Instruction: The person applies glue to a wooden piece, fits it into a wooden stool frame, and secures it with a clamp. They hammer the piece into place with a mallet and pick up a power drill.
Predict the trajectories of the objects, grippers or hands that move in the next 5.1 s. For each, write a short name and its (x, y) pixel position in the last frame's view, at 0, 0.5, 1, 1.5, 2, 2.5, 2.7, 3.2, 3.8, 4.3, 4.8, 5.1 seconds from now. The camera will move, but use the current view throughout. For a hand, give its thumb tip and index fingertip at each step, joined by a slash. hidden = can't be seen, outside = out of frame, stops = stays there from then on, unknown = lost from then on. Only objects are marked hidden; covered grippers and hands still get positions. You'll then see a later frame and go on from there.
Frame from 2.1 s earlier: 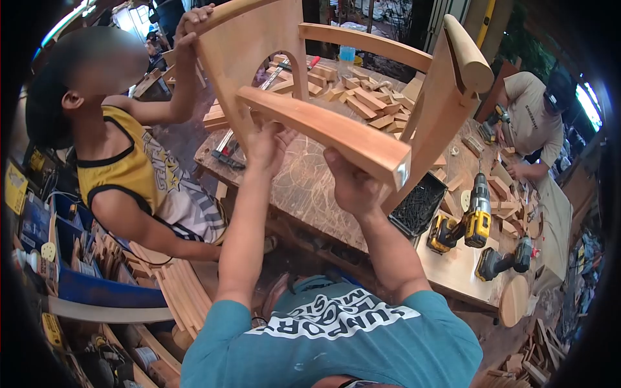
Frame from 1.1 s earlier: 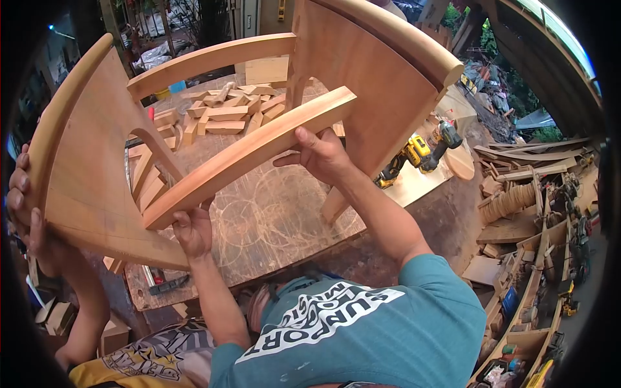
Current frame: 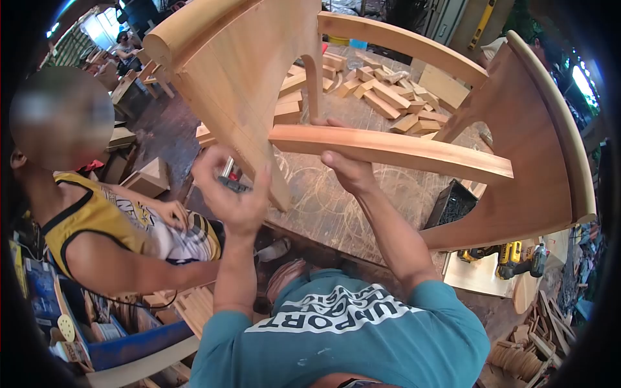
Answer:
curved wooden rail: (393, 149) (396, 150) (388, 141) (382, 127) (384, 128) (382, 131) (385, 130) (380, 127) stops
left hand: (264, 165)/(219, 146) (259, 126)/(221, 109) (258, 126)/(218, 110) (257, 126)/(216, 110) (257, 128)/(216, 113) (258, 127)/(217, 109) (256, 127)/(216, 109) (254, 133)/(216, 111) (256, 132)/(219, 111) (258, 128)/(214, 112) (260, 125)/(207, 112) (261, 124)/(208, 113)
right hand: (322, 156)/(326, 120) (300, 150)/(302, 120) (294, 140)/(298, 104) (291, 121)/(298, 85) (290, 128)/(298, 88) (289, 129)/(296, 91) (290, 127)/(297, 88) stops

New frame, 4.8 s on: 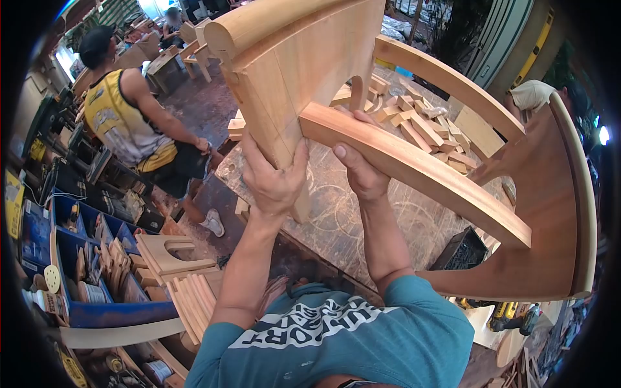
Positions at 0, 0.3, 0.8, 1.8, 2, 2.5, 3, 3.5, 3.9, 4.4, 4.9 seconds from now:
curved wooden rail: (419, 169) (419, 168) (420, 167) (442, 181) (442, 181) (454, 186) (457, 202) (457, 205) (457, 205) (455, 204) (450, 200)
left hand: (304, 142)/(255, 117) (306, 141)/(256, 119) (306, 143)/(257, 122) (299, 171)/(252, 172) (399, 265)/(401, 224) (515, 256)/(521, 232) (517, 261)/(522, 243) (514, 264)/(521, 242) (513, 265)/(521, 243) (510, 265)/(519, 242) (503, 260)/(511, 238)
right hand: (337, 148)/(353, 112) (335, 149)/(353, 111) (336, 150)/(354, 111) (381, 241)/(401, 194) (438, 298)/(462, 277) (499, 270)/(520, 268) (504, 272)/(519, 269) (503, 272)/(518, 271) (502, 273)/(519, 270) stops

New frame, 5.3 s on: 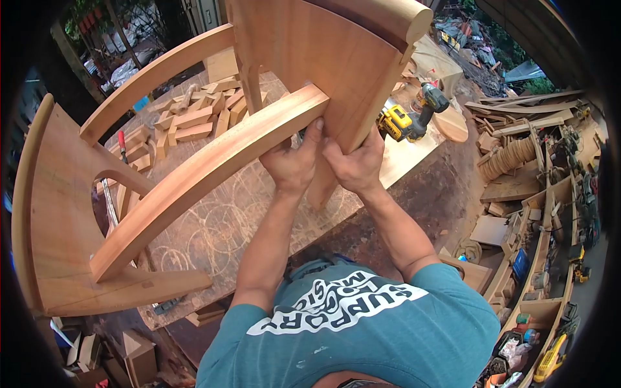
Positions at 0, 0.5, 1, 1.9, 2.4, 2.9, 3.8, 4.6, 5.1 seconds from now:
curved wooden rail: (204, 168) (205, 167) (205, 165) (204, 168) (205, 169) (204, 171) (203, 172) (182, 190) (180, 190)
left hand: (318, 121)/(294, 100) (320, 121)/(295, 103) (318, 126)/(291, 103) (321, 124)/(297, 103) (320, 124)/(299, 104) (320, 134)/(299, 110) (321, 120)/(300, 103) (257, 215)/(243, 205) (100, 288)/(70, 304)
right hand: (329, 135)/(339, 107) (328, 137)/(341, 105) (331, 138)/(341, 106) (328, 139)/(338, 110) (328, 139)/(338, 110) (329, 139)/(339, 110) (329, 143)/(337, 116) (342, 182)/(376, 155) (147, 274)/(130, 250)

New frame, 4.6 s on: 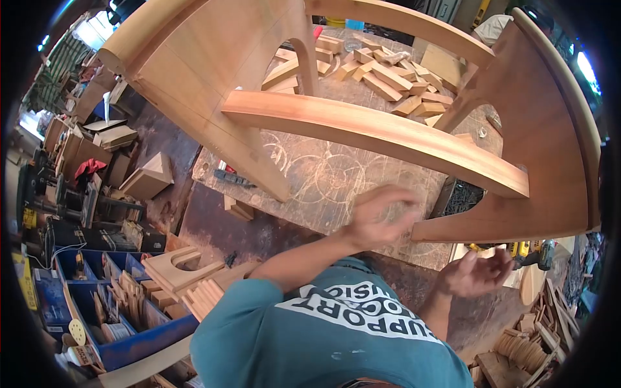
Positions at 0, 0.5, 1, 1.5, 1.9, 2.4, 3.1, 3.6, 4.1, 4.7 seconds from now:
curved wooden rail: (380, 131) (386, 131) (386, 132) (384, 128) (387, 119) stops
left hand: (413, 211)/(417, 195) (228, 120)/(170, 99) (233, 117)/(208, 98) (229, 114)/(205, 101) (230, 113)/(201, 102) (230, 111)/(204, 101) (236, 111)/(203, 102) (233, 110)/(205, 103) (244, 132)/(196, 111) (236, 111)/(208, 104)
right hand: (478, 252)/(512, 260) (273, 153)/(279, 120) (242, 128)/(244, 105) (242, 124)/(243, 102) (245, 114)/(247, 93) (245, 115)/(246, 95) (245, 115)/(246, 95) (245, 114)/(246, 92) (250, 117)/(248, 97) (251, 118)/(249, 94)

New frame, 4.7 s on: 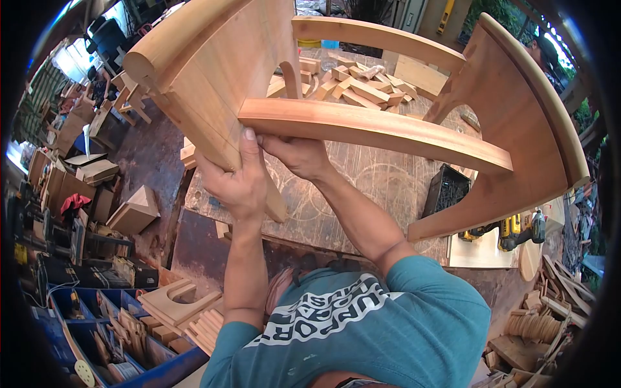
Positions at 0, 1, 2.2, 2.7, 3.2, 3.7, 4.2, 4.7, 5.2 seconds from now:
curved wooden rail: (380, 128) (392, 133) (383, 130) (409, 134) (423, 140) (430, 142) (424, 141) stops
left hand: (250, 132)/(218, 126) (257, 124)/(217, 130) (265, 138)/(185, 141) (240, 131)/(167, 138) (250, 128)/(176, 132) (248, 130)/(186, 131) (255, 126)/(186, 131) (245, 129)/(186, 132) (247, 128)/(190, 129)
right hand: (260, 139)/(255, 116) (261, 150)/(256, 129) (280, 145)/(275, 123) (488, 165)/(482, 129) (483, 173)/(482, 140) (487, 174)/(483, 138) (483, 173)/(486, 134) (486, 174)/(481, 140) (484, 174)/(477, 140)

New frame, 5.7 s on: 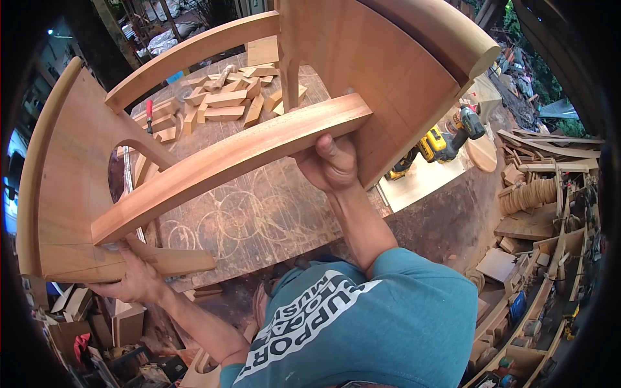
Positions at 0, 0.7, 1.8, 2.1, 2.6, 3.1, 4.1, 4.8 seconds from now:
left hand: (120, 231)/(83, 268) (116, 233)/(84, 266) (118, 233)/(82, 271) (118, 233)/(83, 270) (119, 234)/(83, 270) (118, 236)/(84, 273) (118, 233)/(86, 273) (118, 246)/(104, 252)
right hand: (329, 138)/(308, 102) (326, 138)/(312, 97) (329, 141)/(318, 96) (327, 140)/(317, 97) (324, 140)/(311, 103) (324, 134)/(312, 99) (328, 144)/(316, 99) (333, 145)/(333, 102)

